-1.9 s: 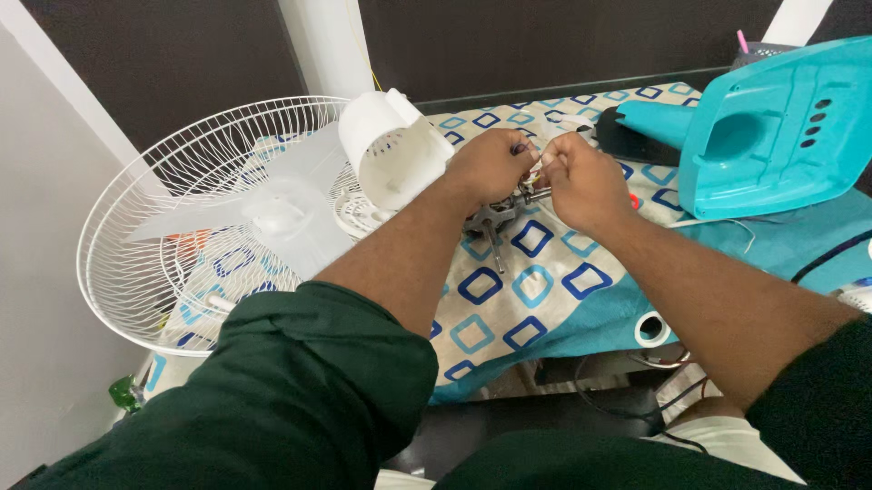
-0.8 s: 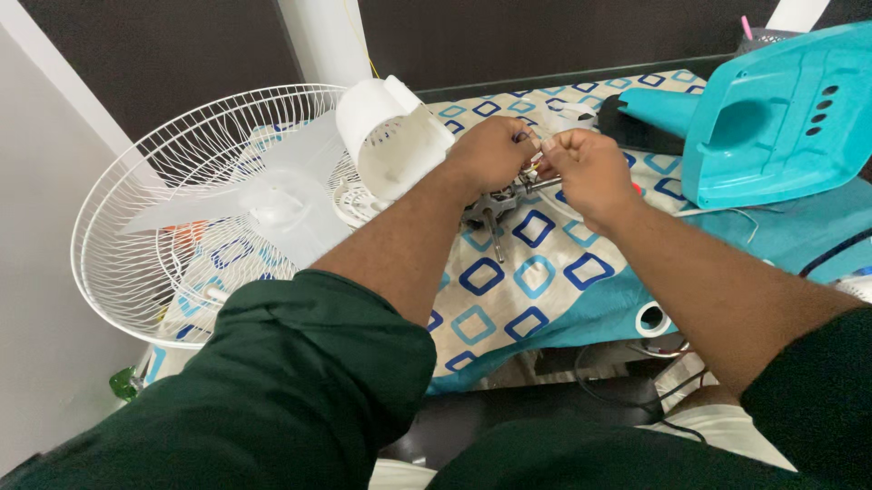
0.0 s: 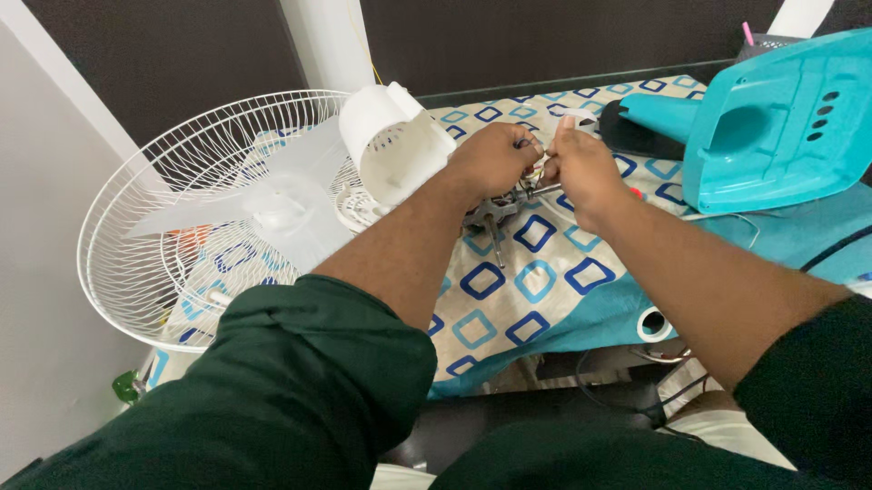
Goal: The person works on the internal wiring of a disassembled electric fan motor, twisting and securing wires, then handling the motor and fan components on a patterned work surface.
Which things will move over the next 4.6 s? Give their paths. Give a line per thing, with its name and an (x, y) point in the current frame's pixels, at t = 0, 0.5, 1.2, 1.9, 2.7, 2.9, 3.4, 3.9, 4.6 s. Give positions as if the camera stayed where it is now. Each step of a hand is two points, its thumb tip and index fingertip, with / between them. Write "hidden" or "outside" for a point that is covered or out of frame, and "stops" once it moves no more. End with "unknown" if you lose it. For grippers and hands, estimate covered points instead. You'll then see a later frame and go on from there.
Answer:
bunch of thin colored motor wires: (538, 162) (538, 162) (533, 159) (546, 153) (547, 152) (546, 149) (541, 144) (535, 146) (544, 151)
left hand: (539, 151)/(537, 164) (543, 153)/(537, 166) (522, 132)/(532, 125) (535, 165)/(538, 134) (539, 163)/(530, 141) (536, 161)/(525, 147) (520, 153)/(520, 141) (524, 153)/(522, 141) (534, 163)/(529, 141)
right hand: (562, 123)/(549, 157) (548, 139)/(546, 165) (591, 146)/(570, 167) (552, 200)/(552, 187) (551, 199)/(577, 161) (536, 209)/(553, 171) (506, 200)/(541, 179) (531, 170)/(538, 154) (553, 149)/(554, 148)

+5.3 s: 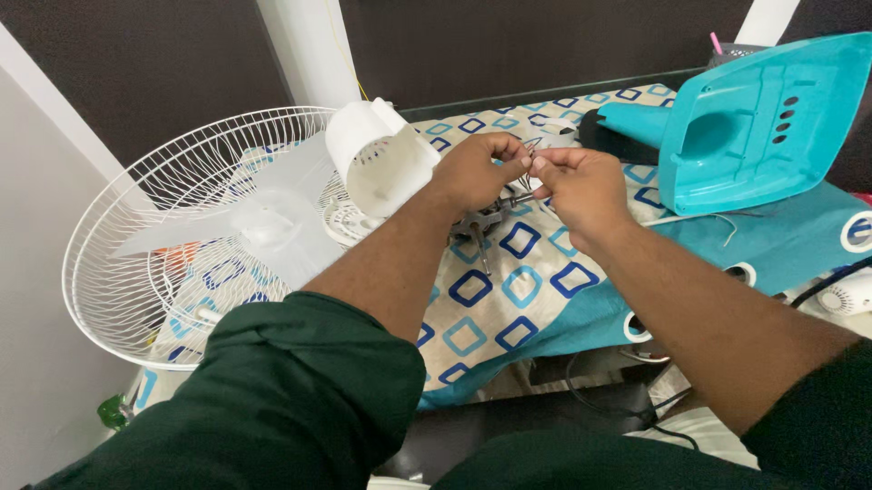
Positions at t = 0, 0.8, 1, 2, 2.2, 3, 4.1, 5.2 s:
right hand: (533, 164)/(529, 159) (535, 163)/(530, 160) (534, 160)/(527, 157) (534, 156)/(532, 157) (534, 150)/(536, 162) (548, 124)/(559, 156) (538, 133)/(554, 170) (548, 130)/(564, 155)

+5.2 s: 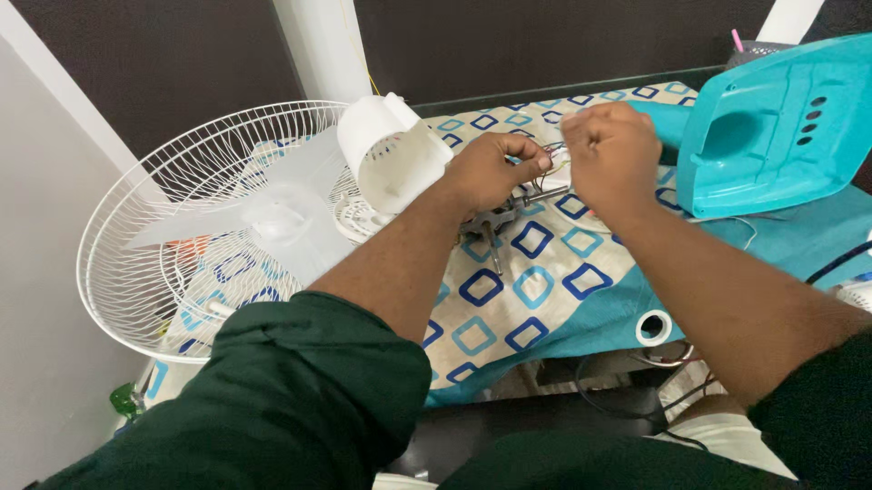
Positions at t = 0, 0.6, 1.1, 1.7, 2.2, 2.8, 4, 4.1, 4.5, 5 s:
bunch of thin colored motor wires: (548, 161) (540, 161) (538, 161) (539, 162) (536, 159) (533, 150) stops
left hand: (548, 165)/(544, 171) (519, 156)/(522, 131) (525, 163)/(521, 142) (526, 165)/(525, 151) (522, 157)/(526, 145) (515, 154)/(525, 145) stops
right hand: (560, 125)/(576, 152) (605, 157)/(577, 177) (570, 178)/(562, 181) (542, 201)/(564, 179) (522, 193)/(546, 172) (538, 172)/(544, 160) (547, 167)/(551, 156) (541, 167)/(548, 155) (527, 171)/(548, 149) (538, 158)/(544, 150)

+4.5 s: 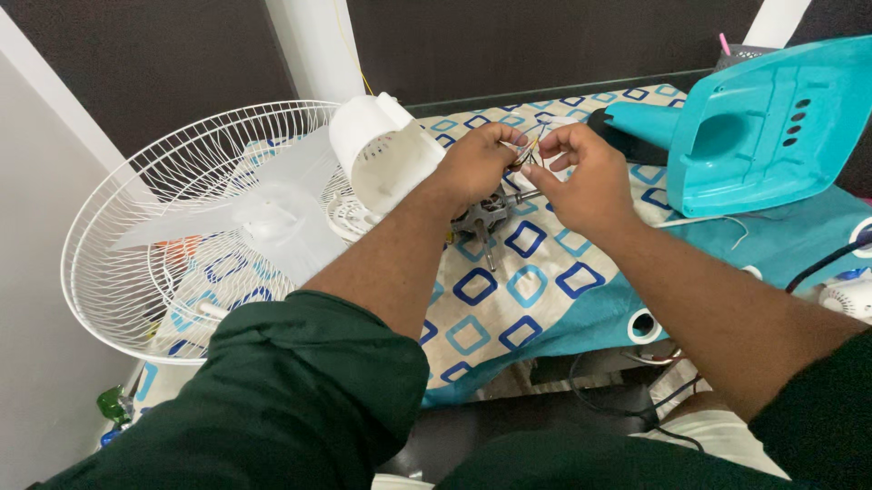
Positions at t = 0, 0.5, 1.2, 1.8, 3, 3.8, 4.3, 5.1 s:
left hand: (514, 152)/(524, 147) (516, 152)/(525, 148) (522, 158)/(524, 142) (518, 163)/(522, 147) (530, 162)/(524, 140) (524, 159)/(530, 156) (537, 161)/(532, 168) (532, 160)/(530, 171)
right hand: (524, 173)/(545, 151) (535, 160)/(541, 152) (540, 164)/(544, 159) (537, 171)/(535, 161) (545, 152)/(538, 157) (535, 159)/(533, 160) (539, 156)/(536, 155) (542, 155)/(535, 152)

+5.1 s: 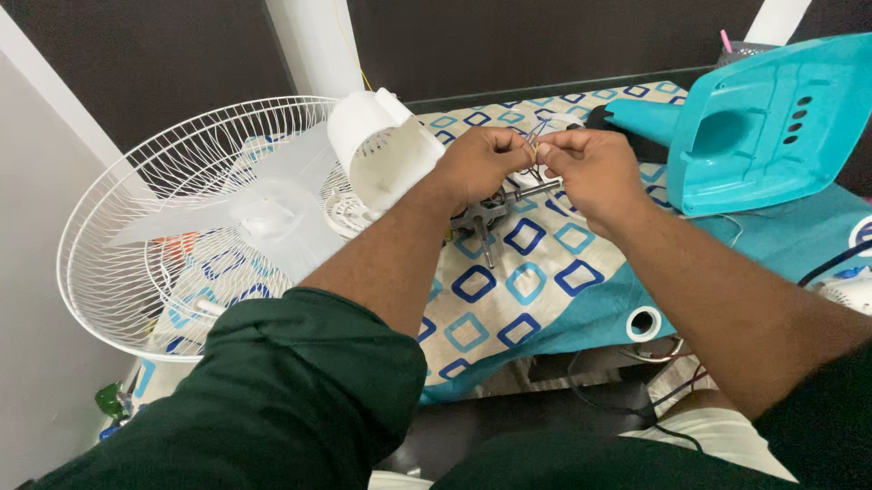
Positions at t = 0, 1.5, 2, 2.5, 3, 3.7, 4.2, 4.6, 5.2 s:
right hand: (541, 152)/(535, 148) (540, 153)/(532, 163) (542, 152)/(537, 157) (555, 152)/(549, 141) (550, 158)/(543, 148) (549, 156)/(548, 149) (549, 153)/(550, 151) (549, 160)/(552, 158) (548, 159)/(559, 160)

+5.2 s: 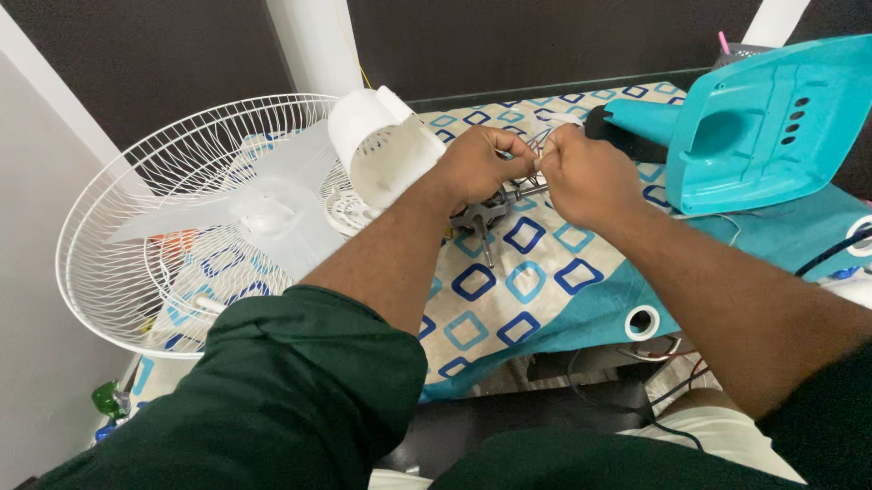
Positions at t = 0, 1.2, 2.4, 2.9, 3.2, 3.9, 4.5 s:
right hand: (548, 156)/(558, 157) (545, 159)/(544, 149) (543, 156)/(551, 164) (532, 144)/(546, 173) (571, 114)/(573, 146) (540, 145)/(551, 158) (584, 124)/(573, 151)

